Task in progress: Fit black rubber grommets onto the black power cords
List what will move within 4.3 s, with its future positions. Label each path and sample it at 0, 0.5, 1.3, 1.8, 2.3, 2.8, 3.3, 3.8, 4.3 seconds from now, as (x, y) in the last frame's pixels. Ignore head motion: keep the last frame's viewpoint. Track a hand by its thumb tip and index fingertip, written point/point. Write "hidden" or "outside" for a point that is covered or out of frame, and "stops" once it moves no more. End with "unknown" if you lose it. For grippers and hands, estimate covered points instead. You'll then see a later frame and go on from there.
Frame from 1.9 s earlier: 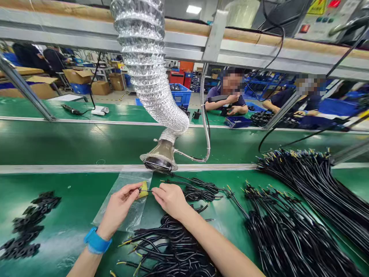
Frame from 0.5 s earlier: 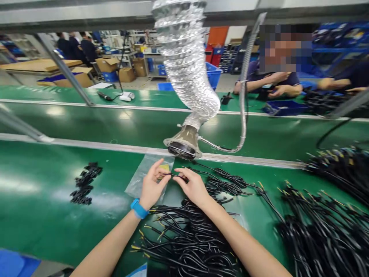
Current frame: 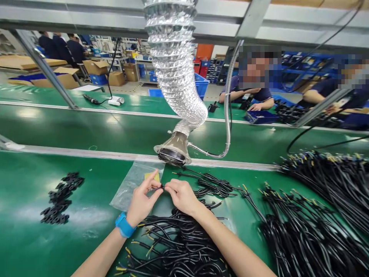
black power cord: (199, 202) (210, 200) (206, 198) stops
black rubber grommet: (163, 187) (175, 180) (174, 179) (174, 179) (174, 179) (174, 179) hidden hidden hidden
black power cord: hidden hidden hidden hidden (192, 221) (190, 222) (188, 213) (187, 213) (185, 215)
black rubber grommet: hidden hidden hidden hidden hidden hidden (108, 178) (129, 177) (147, 180)
left hand: (161, 188)/(157, 170) (159, 187)/(156, 170) (73, 210)/(79, 208) (67, 203)/(70, 198) (66, 201)/(69, 203) (68, 196)/(72, 199) (107, 174)/(111, 175) (128, 176)/(131, 171) (145, 179)/(149, 176)
right hand: (166, 186)/(166, 195) (177, 184)/(178, 188) (183, 184)/(184, 180) (168, 213)/(168, 215) (173, 204)/(176, 202) (163, 197)/(161, 198) (160, 183)/(158, 182) (161, 181)/(161, 182) (160, 184)/(161, 187)

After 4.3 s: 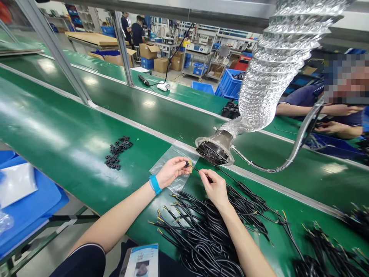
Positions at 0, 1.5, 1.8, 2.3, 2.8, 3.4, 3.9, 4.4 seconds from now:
black power cord: (219, 208) (220, 208) (220, 211) (221, 212) (223, 219) (246, 207) (253, 195) (241, 200)
black rubber grommet: (187, 164) (192, 173) (196, 177) (195, 175) (198, 181) (212, 173) stops
left hand: (187, 162)/(188, 161) (194, 177)/(192, 173) (196, 179)/(197, 178) (195, 176)/(195, 176) (197, 182)/(198, 182) (201, 192)/(205, 172) (200, 203)/(202, 203) (193, 192)/(189, 193)
right hand: (200, 172)/(197, 174) (198, 176)/(195, 179) (197, 177)/(195, 185) (197, 175)/(194, 182) (200, 181)/(195, 183) (235, 184)/(228, 186) (248, 176)/(242, 177) (193, 193)/(188, 196)

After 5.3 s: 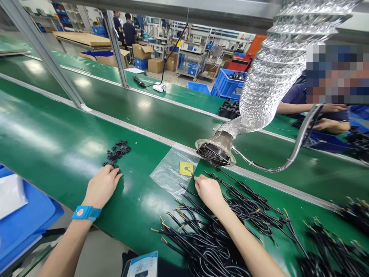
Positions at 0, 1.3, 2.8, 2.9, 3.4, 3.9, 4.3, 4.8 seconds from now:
black rubber grommet: hidden (188, 171) (187, 173) (189, 175) (190, 176) (191, 177) (192, 181) (195, 183)
left hand: (121, 173)/(119, 171) (188, 166)/(192, 167) (189, 169)/(191, 168) (191, 173)/(191, 169) (189, 178)/(194, 171) (192, 177)/(194, 173) (192, 183)/(191, 180) (194, 182)/(198, 182)
right hand: (198, 181)/(195, 183) (198, 179)/(195, 180) (197, 179)/(194, 183) (197, 179)/(193, 183) (196, 180)/(192, 183) (197, 181)/(192, 179) (196, 182)/(193, 188) (194, 181)/(194, 192)

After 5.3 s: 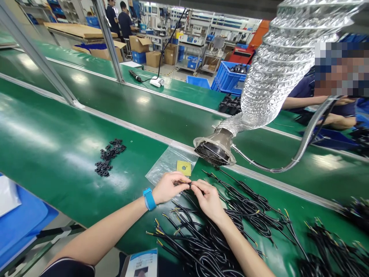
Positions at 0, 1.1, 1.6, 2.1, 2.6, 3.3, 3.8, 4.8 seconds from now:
black power cord: (214, 215) (259, 208) (252, 202) (252, 202) (252, 202) (252, 202) (252, 202) hidden
black rubber grommet: (190, 184) (221, 170) (221, 169) (221, 169) hidden hidden hidden hidden
black power cord: hidden (218, 215) (218, 217) (227, 220) (224, 212) (228, 227) (210, 224) (206, 212)
left hand: (190, 185)/(191, 184) (197, 206)/(201, 203) (196, 216)/(200, 223) (194, 216)/(198, 224) (192, 211)/(189, 209) (195, 209)/(192, 210) (199, 212)/(193, 209) (110, 173)/(112, 173)
right hand: (192, 183)/(189, 191) (239, 182)/(235, 182) (236, 208)/(241, 226) (251, 214)/(248, 218) (255, 196)/(250, 205) (307, 230)/(301, 260) (194, 212)/(187, 207) (193, 176)/(190, 178)

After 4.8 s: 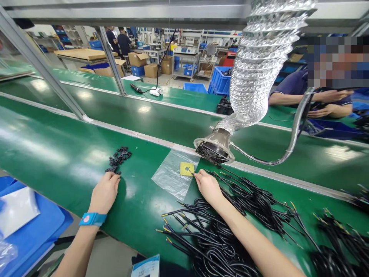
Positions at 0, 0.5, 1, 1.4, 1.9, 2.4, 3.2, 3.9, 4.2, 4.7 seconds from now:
black power cord: (212, 209) (214, 210) (215, 210) (215, 210) (216, 210) (216, 211) (216, 212) (216, 214) (217, 215) (290, 220)
black rubber grommet: hidden (173, 170) (188, 172) (187, 171) (188, 171) (190, 176) (193, 179) (194, 183) (197, 182) (264, 176)
left hand: (119, 177)/(120, 178) (176, 172)/(177, 169) (193, 176)/(194, 169) (190, 175)/(193, 168) (189, 172)/(192, 167) (192, 176)/(193, 171) (190, 182)/(199, 169) (192, 184)/(202, 171) (194, 185)/(203, 171) (201, 207)/(200, 204)
right hand: (196, 176)/(194, 178) (198, 175)/(194, 176) (198, 177)/(196, 179) (198, 178)/(195, 180) (198, 179)/(195, 181) (197, 180)/(194, 183) (195, 179)/(193, 187) (196, 182)/(195, 191) (198, 180)/(198, 190) (274, 177)/(268, 181)

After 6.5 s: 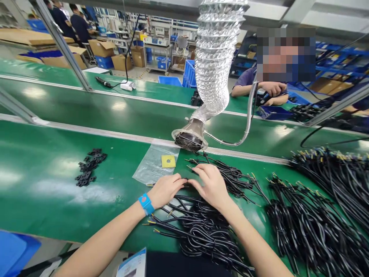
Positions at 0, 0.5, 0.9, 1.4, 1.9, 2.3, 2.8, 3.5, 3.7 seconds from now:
black power cord: (199, 202) (199, 193) stops
black rubber grommet: hidden hidden hidden hidden hidden (159, 157) (168, 162) (170, 166) (172, 168)
left hand: (184, 185)/(187, 182) (167, 172)/(166, 175) (147, 163)/(149, 162) (95, 179)/(98, 174) (102, 170)/(104, 169) (164, 158)/(163, 156) (171, 165)/(172, 157) (168, 165)/(174, 161) (172, 168)/(174, 162)
right hand: (191, 178)/(191, 169) (192, 182)/(187, 181) (178, 165)/(174, 167) (180, 167)/(179, 171) (181, 165)/(177, 168) (180, 166)/(176, 169) (178, 167)/(175, 171) stops

